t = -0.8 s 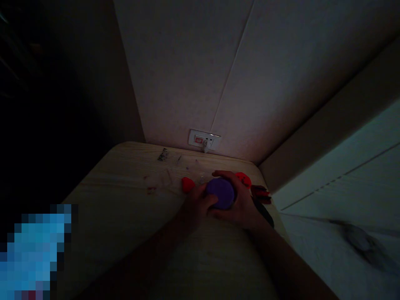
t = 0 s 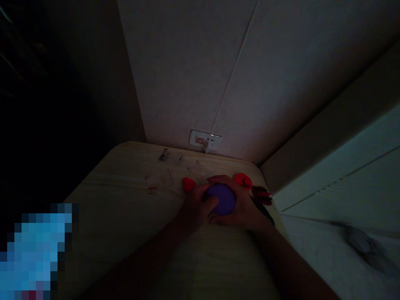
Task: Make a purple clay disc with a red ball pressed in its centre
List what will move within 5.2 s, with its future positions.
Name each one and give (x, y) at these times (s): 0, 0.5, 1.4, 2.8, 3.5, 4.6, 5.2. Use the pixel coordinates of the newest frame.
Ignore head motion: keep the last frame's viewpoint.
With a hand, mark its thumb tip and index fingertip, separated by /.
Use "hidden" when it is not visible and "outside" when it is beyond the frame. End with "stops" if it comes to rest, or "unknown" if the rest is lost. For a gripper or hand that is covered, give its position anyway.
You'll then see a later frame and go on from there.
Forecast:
left hand: (218, 197)/(220, 196) (219, 194)/(220, 195) (219, 198)/(219, 195) (220, 195)/(221, 192) (222, 196)/(222, 189) (217, 180)/(218, 187) (226, 192)/(223, 189)
right hand: (211, 223)/(213, 180) (210, 219)/(212, 182) (209, 225)/(211, 183) (209, 226)/(212, 180) (208, 219)/(213, 183) (203, 217)/(212, 177) (206, 210)/(212, 178)

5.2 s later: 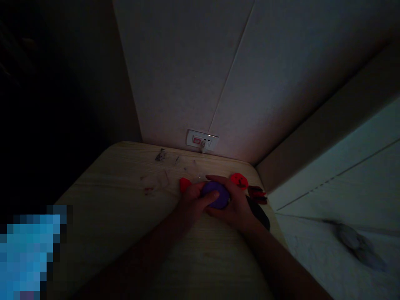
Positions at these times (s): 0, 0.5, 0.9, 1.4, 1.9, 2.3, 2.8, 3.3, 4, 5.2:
left hand: (222, 193)/(219, 189) (222, 201)/(215, 196) (219, 189)/(217, 188) (214, 184)/(215, 185) (219, 191)/(216, 188) (216, 192)/(217, 188) (219, 194)/(217, 194) (220, 196)/(218, 195) (215, 199)/(217, 198) (188, 183)/(189, 171)
right hand: (202, 210)/(208, 178) (204, 212)/(204, 184) (205, 204)/(213, 180) (204, 218)/(214, 172) (206, 208)/(216, 176) (205, 209)/(212, 179) (205, 208)/(215, 174) (206, 209)/(216, 178) (205, 218)/(208, 185) (206, 198)/(209, 177)

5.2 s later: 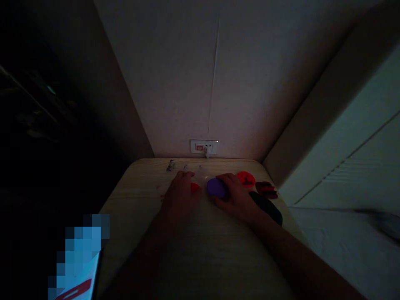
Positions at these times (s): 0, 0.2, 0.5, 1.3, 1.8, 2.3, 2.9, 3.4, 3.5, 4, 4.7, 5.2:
red clay lump: (194, 187) (195, 189) (199, 179) (211, 192) (212, 192) (213, 189) (211, 191) (211, 190) (210, 189) (209, 190) (209, 190) (211, 194)
left hand: (196, 186)/(196, 176) (197, 192)/(198, 183) (206, 180)/(202, 183) (211, 188)/(210, 188) (212, 191)/(212, 190) (216, 196)/(214, 182) (212, 188)/(211, 185) (214, 191)/(213, 186) (214, 193)/(212, 186) (210, 188)/(209, 186) (216, 193)/(212, 186) (214, 193)/(212, 191)
right hand: (214, 198)/(215, 178) (213, 200)/(212, 179) (212, 197)/(214, 177) (211, 200)/(212, 190) (214, 199)/(215, 194) (218, 195)/(214, 188) (210, 202)/(210, 186) (213, 199)/(215, 187) (213, 198)/(213, 183) (211, 196)/(213, 188) (216, 188)/(215, 187) (213, 202)/(212, 192)

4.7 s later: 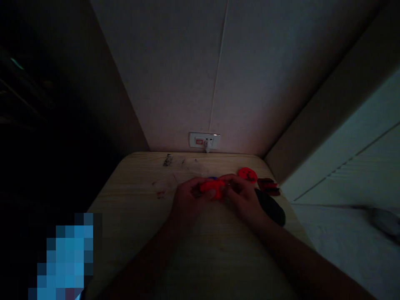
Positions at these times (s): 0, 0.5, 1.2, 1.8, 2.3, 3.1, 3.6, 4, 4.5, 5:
red clay lump: (211, 187) (213, 192) (212, 193) (210, 191) (204, 186) (189, 174) (166, 171) (175, 177) (170, 178) (173, 180)
small red clay ball: hidden hidden hidden hidden hidden (234, 178) (235, 189) (230, 190) hidden hidden
left hand: (218, 191)/(214, 183) (216, 191)/(214, 188) (217, 191)/(212, 186) (218, 192)/(214, 188) (211, 186)/(207, 181) (191, 174)/(188, 171) (167, 172)/(168, 172) (176, 176)/(178, 177) (173, 177)/(173, 179) (175, 174)/(170, 168)
right hand: (219, 185)/(217, 184) (215, 200)/(213, 190) (215, 201)/(215, 192) (217, 198)/(218, 193) (217, 193)/(215, 189) (224, 176)/(226, 180) (220, 183)/(226, 198) (215, 186)/(215, 187) (219, 183)/(236, 202) (218, 183)/(230, 205)

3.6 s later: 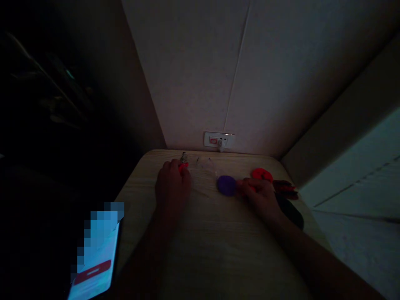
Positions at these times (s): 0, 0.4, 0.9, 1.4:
red clay lump: (182, 167) (190, 173) (185, 174) (189, 176)
left hand: (183, 168)/(184, 168) (191, 172)/(193, 174) (189, 174)/(189, 175) (191, 171)/(186, 165)
right hand: (234, 182)/(240, 197) (229, 184)/(228, 185) (233, 181)/(250, 201) (232, 181)/(244, 204)

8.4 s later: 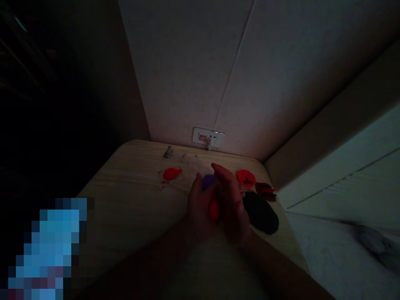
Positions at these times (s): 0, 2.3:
right hand: (230, 200)/(216, 167) (191, 217)/(194, 176)

